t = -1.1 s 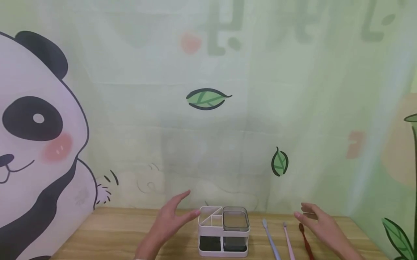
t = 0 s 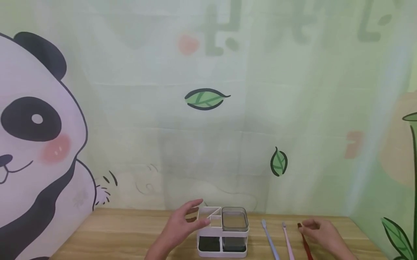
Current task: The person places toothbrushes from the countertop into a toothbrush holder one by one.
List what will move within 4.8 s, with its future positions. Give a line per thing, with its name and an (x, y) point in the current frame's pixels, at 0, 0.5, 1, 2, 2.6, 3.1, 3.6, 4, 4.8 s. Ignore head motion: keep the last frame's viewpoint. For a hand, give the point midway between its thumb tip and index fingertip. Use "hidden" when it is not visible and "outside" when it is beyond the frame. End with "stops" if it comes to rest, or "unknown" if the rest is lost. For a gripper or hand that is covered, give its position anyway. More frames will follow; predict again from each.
dark red toothbrush: (306, 245) (306, 245) (306, 245) (306, 236) (302, 229) (296, 219) (286, 203) (278, 193) (246, 184)
right hand: (291, 220) (292, 227) (293, 231) (292, 220) (289, 208) (285, 199) (278, 186) (271, 177) (243, 170)

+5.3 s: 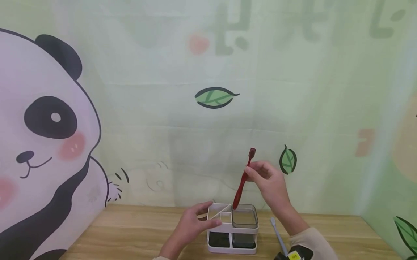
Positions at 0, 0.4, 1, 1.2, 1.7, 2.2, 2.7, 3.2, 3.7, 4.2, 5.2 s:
dark red toothbrush: (244, 178) (238, 180) (233, 186) (232, 188) (228, 196) (226, 203) (224, 209) (223, 212) stops
right hand: (241, 166) (235, 168) (230, 173) (228, 174) (225, 181) (222, 186) (220, 192) (218, 196) (219, 197) (224, 194) (266, 191)

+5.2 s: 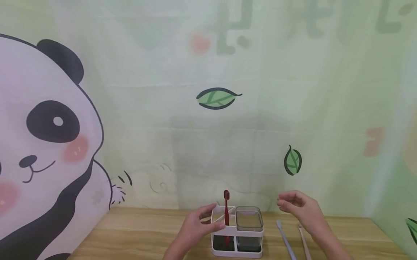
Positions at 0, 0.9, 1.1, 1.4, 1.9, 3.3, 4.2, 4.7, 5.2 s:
pink toothbrush: (306, 246) (306, 246) (306, 246) (306, 246) (308, 245) (312, 239) (302, 221) (281, 197) (251, 187)
right hand: (271, 193) (291, 199) (293, 203) (295, 214) (293, 223) (290, 217) (284, 192) (271, 175) (251, 167)

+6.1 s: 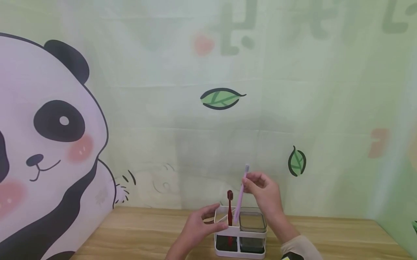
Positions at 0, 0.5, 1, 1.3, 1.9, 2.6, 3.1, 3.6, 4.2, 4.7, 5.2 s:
pink toothbrush: (240, 196) (239, 203) (237, 211) (236, 213) (236, 216) stops
right hand: (239, 175) (237, 183) (233, 188) (232, 191) (231, 194) (231, 196) (232, 197) (233, 196) (239, 195) (266, 191) (280, 212)

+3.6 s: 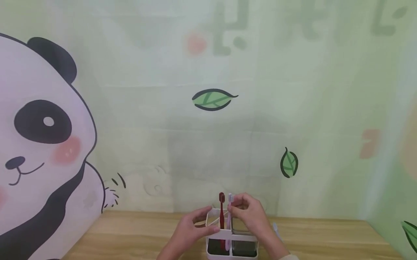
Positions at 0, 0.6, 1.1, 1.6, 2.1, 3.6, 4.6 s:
light blue toothbrush: (276, 228) (276, 228) (276, 228) (276, 228) (284, 244) hidden (279, 200)
right hand: (226, 199) (232, 197) (258, 193) (273, 214) (275, 226) unknown

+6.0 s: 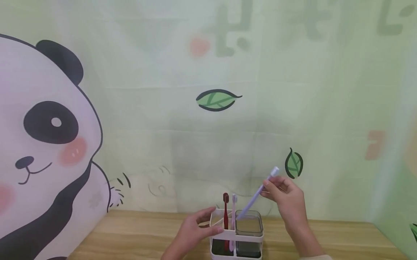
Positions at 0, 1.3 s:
light blue toothbrush: (257, 194) (235, 214)
right hand: (259, 177) (234, 195)

